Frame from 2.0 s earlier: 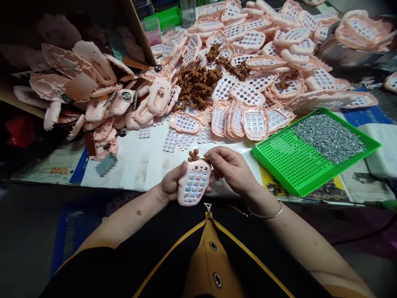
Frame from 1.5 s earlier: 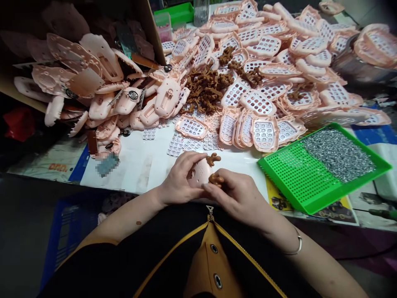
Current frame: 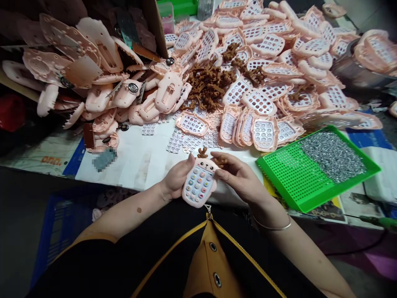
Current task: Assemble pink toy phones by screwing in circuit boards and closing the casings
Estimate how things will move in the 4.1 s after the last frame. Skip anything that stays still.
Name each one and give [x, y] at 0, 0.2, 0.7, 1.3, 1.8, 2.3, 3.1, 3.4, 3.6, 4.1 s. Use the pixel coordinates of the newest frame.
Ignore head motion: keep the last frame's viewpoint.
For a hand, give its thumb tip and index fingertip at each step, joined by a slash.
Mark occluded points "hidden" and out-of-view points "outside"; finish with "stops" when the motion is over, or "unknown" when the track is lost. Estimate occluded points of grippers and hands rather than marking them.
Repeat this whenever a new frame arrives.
pink toy phone back casing with green circuit board: [199, 184] [198, 177] [204, 183] [199, 176] [198, 175] [195, 175] [196, 172] [197, 172] [196, 173] [198, 171]
pink toy phone front cover with keypad: [199, 182] [195, 175] [199, 178] [195, 170] [192, 170] [190, 173] [200, 171] [201, 172] [201, 173] [200, 169]
brown plastic antler piece: [210, 156] [203, 150] [205, 159] [201, 154] [199, 152] [187, 147] [191, 149] [195, 149] [194, 151] [189, 148]
left hand: [193, 152]/[213, 166] [192, 148]/[201, 155] [214, 187]/[210, 163] [211, 178]/[206, 159] [206, 175]/[203, 161] [198, 167]/[196, 157] [203, 162]/[202, 158] [202, 163]/[203, 160] [202, 162]/[202, 164] [195, 150]/[187, 153]
right hand: [214, 171]/[209, 156] [208, 174]/[202, 159] [212, 177]/[204, 164] [206, 172]/[198, 150] [202, 167]/[199, 148] [194, 162]/[190, 150] [197, 166]/[196, 157] [197, 169]/[198, 158] [197, 170]/[196, 160] [199, 165]/[203, 151]

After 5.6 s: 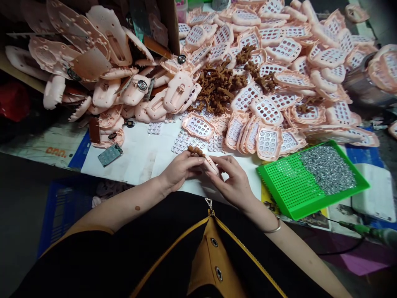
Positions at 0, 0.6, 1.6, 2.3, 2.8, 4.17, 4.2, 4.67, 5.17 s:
pink toy phone back casing with green circuit board: [207, 166] [207, 160] [203, 159] [202, 166] [195, 164] [197, 165] [197, 165] [191, 156] [207, 167]
pink toy phone front cover with keypad: [210, 164] [211, 161] [207, 159] [208, 166] [201, 162] [234, 144] [235, 145] [228, 168] [228, 168]
brown plastic antler piece: [195, 151] [194, 175] [209, 186] [208, 188] [207, 189] [204, 189] [205, 189] [211, 175] [233, 171]
left hand: [204, 159]/[203, 156] [214, 159]/[220, 158] [214, 176]/[209, 142] [214, 190]/[210, 158] [201, 180]/[208, 169] [191, 184]/[209, 157] [191, 184]/[209, 155] [202, 178]/[209, 146] unknown
right hand: [210, 171]/[207, 158] [215, 168]/[212, 149] [209, 180]/[206, 161] [212, 193]/[213, 159] [208, 186]/[208, 158] [247, 159]/[249, 145] [247, 160]/[248, 146] [234, 174]/[234, 159] [229, 175]/[227, 168]

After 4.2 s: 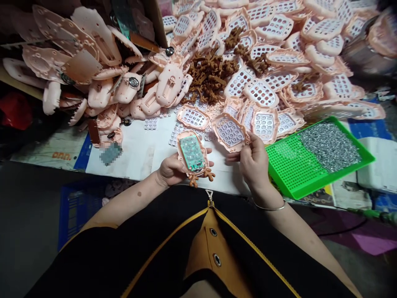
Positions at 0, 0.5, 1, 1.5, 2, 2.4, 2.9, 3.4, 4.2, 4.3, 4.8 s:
pink toy phone back casing with green circuit board: [192, 153] [185, 145] [201, 154] [201, 164] [206, 167] [208, 168] [208, 166] [208, 165] [210, 160] [210, 159] [213, 157]
pink toy phone front cover with keypad: [230, 132] [223, 154] stops
brown plastic antler piece: [201, 175] [205, 161] [227, 155] [214, 141] [220, 146] [224, 147] [215, 142] [215, 141] [217, 147] [217, 148] [221, 150]
left hand: [187, 172]/[203, 143] [197, 164]/[201, 134] unknown
right hand: [242, 144]/[243, 131] [230, 159]/[230, 146] [222, 159]/[221, 153] [218, 143]/[212, 138] [219, 136]/[217, 144] [223, 136]/[219, 144] [221, 145]/[216, 142] [226, 141]/[219, 143] [222, 154]/[220, 149] [221, 156]/[219, 151] [227, 153]/[227, 151]

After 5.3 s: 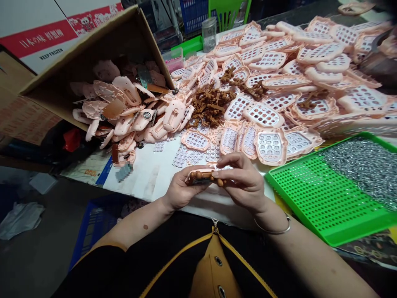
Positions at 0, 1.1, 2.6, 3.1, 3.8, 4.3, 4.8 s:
pink toy phone back casing with green circuit board: [202, 177] [202, 182] [192, 187] [195, 184] [185, 182] [174, 192] [186, 199]
pink toy phone front cover with keypad: [228, 177] [228, 177] [228, 177] [228, 177] [227, 174] [227, 171] [221, 186]
brown plastic antler piece: [206, 176] [204, 170] [195, 172] [202, 167] [186, 159] [173, 167] [191, 169]
left hand: [209, 186]/[209, 169] [210, 183]/[206, 163] [198, 186]/[201, 182] [202, 184]/[204, 179] [190, 178]/[192, 169] [177, 187]/[182, 178] [190, 195]/[198, 186]
right hand: [216, 178]/[212, 177] [219, 175]/[210, 173] [202, 182]/[201, 189] [204, 172]/[206, 165] [226, 180]/[229, 163] [224, 185]/[234, 162] [226, 217]/[236, 167]

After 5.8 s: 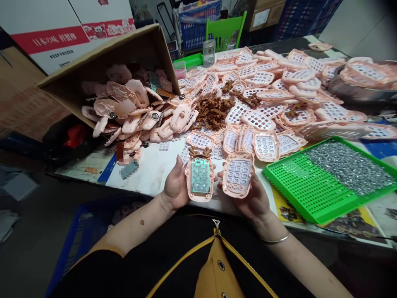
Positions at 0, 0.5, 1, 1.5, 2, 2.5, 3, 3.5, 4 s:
pink toy phone back casing with green circuit board: [200, 178] [196, 175] [193, 178] [195, 178] [196, 180] [201, 179] [202, 177] [206, 174] [213, 172]
pink toy phone front cover with keypad: [238, 175] [225, 177] [221, 177] [221, 177] [216, 179] [208, 181] [208, 178] [210, 175] [215, 171]
brown plastic antler piece: [200, 153] [190, 152] [188, 155] [190, 155] [192, 156] [201, 156] [205, 155] [212, 153] [208, 149]
left hand: [186, 156]/[210, 159] [184, 160]/[205, 162] [183, 163]/[202, 164] [184, 164]/[203, 166] [191, 164]/[200, 165] [205, 169]/[202, 165] [210, 170]/[207, 162] [214, 168]/[211, 157] [211, 167]/[213, 155]
right hand: [250, 174]/[232, 168] [232, 175]/[216, 173] [228, 176]/[214, 175] [228, 178]/[212, 176] [219, 181]/[209, 176] [204, 185]/[204, 170] [203, 188]/[205, 170] [202, 188]/[208, 165] [204, 188]/[217, 158]

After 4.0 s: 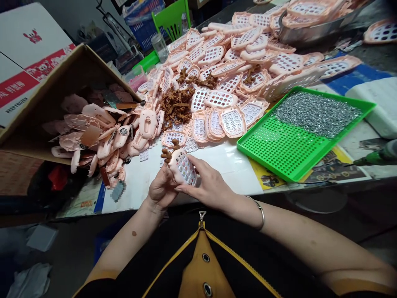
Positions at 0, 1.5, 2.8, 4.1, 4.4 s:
pink toy phone back casing with green circuit board: [181, 171] [182, 172] [168, 181] stops
pink toy phone front cover with keypad: [184, 169] [196, 165] stops
brown plastic antler piece: [170, 151] [171, 152] [157, 165] stops
left hand: [172, 169]/[180, 153] [170, 157]/[181, 150] [154, 172]/[167, 166] stops
right hand: [177, 189]/[184, 156] [198, 161]/[190, 165] [197, 193]/[196, 193] [212, 184]/[211, 175] [211, 177]/[213, 166]

